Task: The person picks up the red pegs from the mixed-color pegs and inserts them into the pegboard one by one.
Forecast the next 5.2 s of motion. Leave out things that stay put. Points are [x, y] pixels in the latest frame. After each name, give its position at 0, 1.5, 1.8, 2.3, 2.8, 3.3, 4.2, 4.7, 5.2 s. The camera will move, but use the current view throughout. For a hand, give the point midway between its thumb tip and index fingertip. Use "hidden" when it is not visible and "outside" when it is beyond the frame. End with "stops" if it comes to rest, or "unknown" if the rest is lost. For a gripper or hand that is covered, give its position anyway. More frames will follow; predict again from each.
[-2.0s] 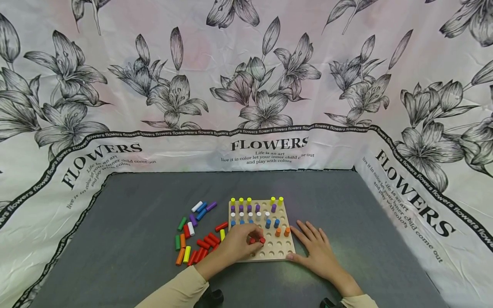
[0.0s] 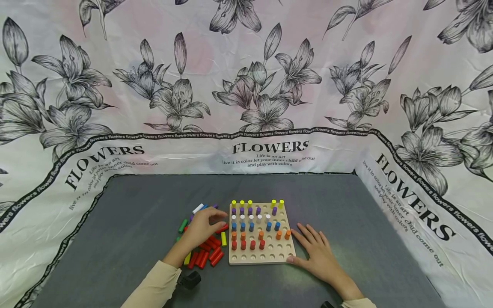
red peg: [223, 228] [222, 226] [222, 225] [223, 223] [230, 214] [248, 219] [270, 235] [271, 241] [271, 242]
left hand: [231, 220] [229, 224] [229, 224] [230, 221] [236, 215] [253, 219] [277, 235] [278, 240] [278, 240]

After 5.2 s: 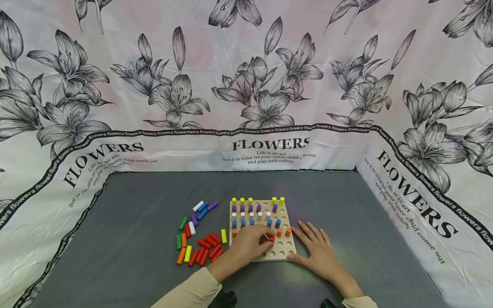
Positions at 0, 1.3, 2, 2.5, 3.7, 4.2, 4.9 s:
red peg: [215, 237] [215, 237] [215, 237] [215, 237] [211, 235] [217, 232] [233, 226]
left hand: [279, 238] [272, 233] [231, 221] [224, 235] [220, 235] [225, 232] [241, 227]

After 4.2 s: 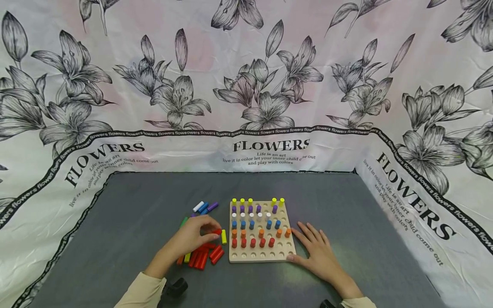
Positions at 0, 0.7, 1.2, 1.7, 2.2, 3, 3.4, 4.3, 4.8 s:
red peg: [217, 232] [234, 226] [253, 231] [271, 233] [281, 237] [281, 240] stops
left hand: [225, 232] [241, 228] [259, 233] [276, 234] [286, 238] [287, 241] [286, 242] [286, 239] [273, 228]

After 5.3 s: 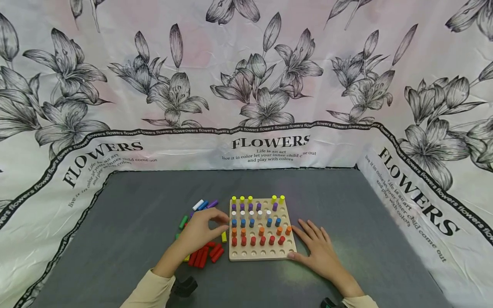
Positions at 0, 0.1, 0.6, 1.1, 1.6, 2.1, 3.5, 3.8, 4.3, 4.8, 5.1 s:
red peg: [210, 244] [210, 244] [210, 244] [207, 244] [208, 243] [209, 234] [264, 231] [280, 234] [289, 234] stops
left hand: [233, 224] [228, 227] [218, 243] [218, 244] [218, 243] [219, 234] [269, 232] [284, 235] [293, 234] stops

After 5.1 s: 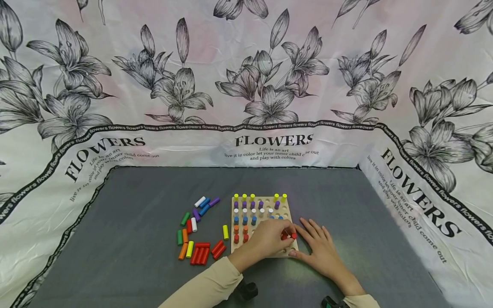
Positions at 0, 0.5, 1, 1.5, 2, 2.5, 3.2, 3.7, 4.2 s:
left hand: [297, 236] [297, 235] [295, 237] [297, 234] [274, 222] [229, 236] [226, 243] stops

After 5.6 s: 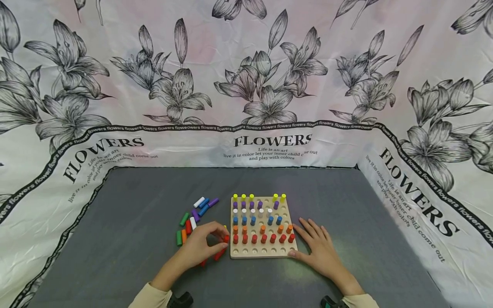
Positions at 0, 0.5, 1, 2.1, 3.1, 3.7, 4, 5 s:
red peg: [226, 239] [233, 243] [234, 245] [236, 248] stops
left hand: [233, 239] [240, 244] [241, 245] [243, 248] [230, 251] [229, 250] [225, 251] [229, 246]

